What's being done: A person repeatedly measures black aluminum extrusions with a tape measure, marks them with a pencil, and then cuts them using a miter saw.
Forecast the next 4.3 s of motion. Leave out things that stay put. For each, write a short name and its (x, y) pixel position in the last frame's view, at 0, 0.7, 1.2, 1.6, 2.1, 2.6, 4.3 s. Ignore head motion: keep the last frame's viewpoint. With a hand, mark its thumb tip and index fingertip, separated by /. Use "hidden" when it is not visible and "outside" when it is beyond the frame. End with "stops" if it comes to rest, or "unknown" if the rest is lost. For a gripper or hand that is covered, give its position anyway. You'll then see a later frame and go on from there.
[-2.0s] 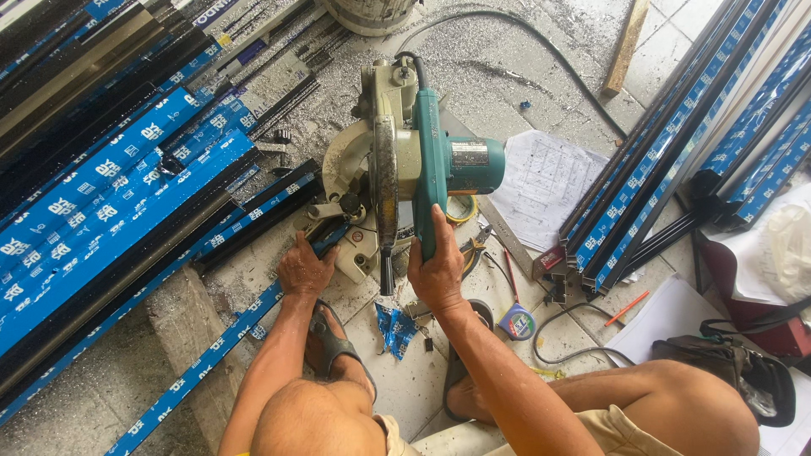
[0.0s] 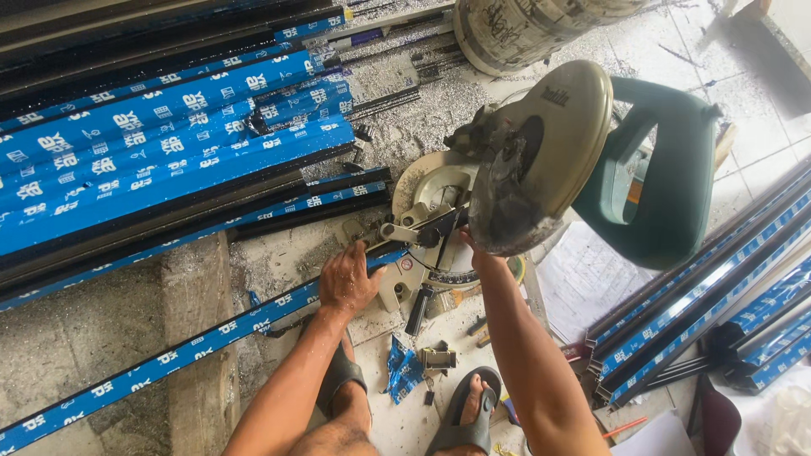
long black aluminum extrusion with blue film: (209, 342) (234, 327) (207, 342) (228, 337) (319, 344) (332, 343) hidden
small black aluminum offcut: (463, 219) outside hidden hidden hidden hidden hidden
left hand: (383, 273)/(364, 251) (385, 273)/(362, 247) (384, 276)/(362, 250) (386, 276)/(361, 252) (400, 312)/(362, 268) (396, 331)/(372, 307) unknown
right hand: (489, 209)/(487, 202) (747, 89)/outside (410, 279)/(422, 242) (420, 272)/(420, 271) (449, 334)/(429, 331) (395, 334)/(399, 302) (454, 284)/(455, 260)

